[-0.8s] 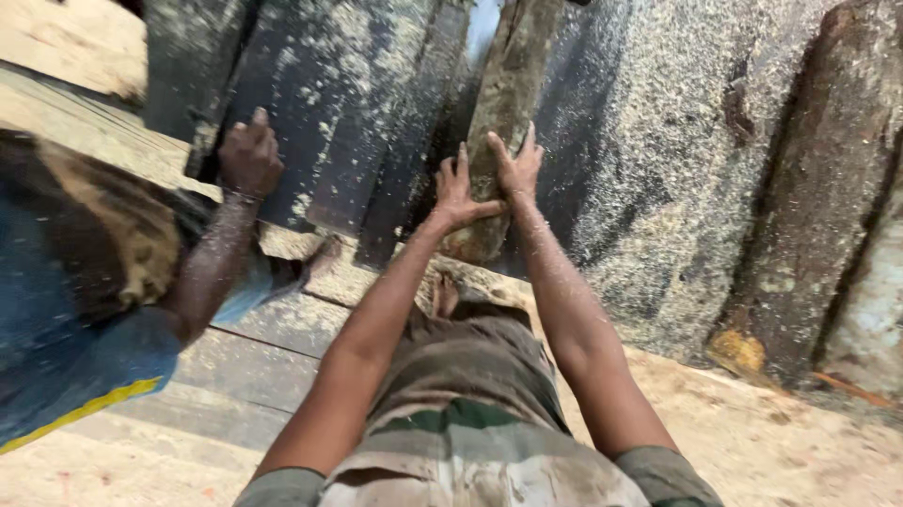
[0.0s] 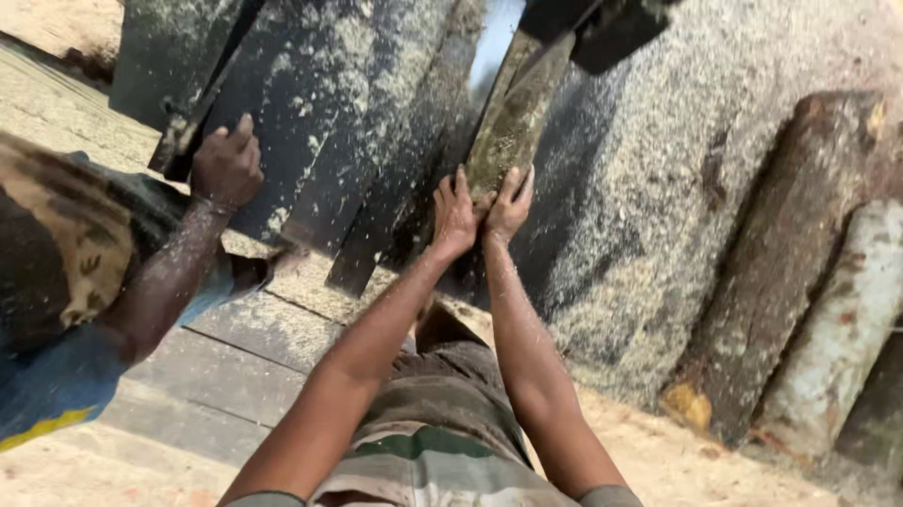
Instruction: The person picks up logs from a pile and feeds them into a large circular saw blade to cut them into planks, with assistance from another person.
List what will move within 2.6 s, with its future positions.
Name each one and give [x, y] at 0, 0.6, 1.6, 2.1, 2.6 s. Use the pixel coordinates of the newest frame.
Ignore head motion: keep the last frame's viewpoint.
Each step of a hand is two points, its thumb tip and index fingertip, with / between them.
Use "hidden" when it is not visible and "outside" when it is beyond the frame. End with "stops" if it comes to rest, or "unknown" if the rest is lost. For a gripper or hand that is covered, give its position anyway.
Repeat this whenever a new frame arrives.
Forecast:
bark-covered wood slab: [525, 92] hidden [513, 235] [387, 281] [407, 228]
left hand: [491, 191]/[458, 159] [365, 375]/[350, 363] [314, 409]/[300, 385] [325, 451]/[310, 420] [359, 399]/[325, 342]
right hand: [513, 166]/[532, 159] [605, 33]/[614, 42] [478, 288]/[538, 251] [321, 375]/[385, 344] [343, 318]/[413, 292]

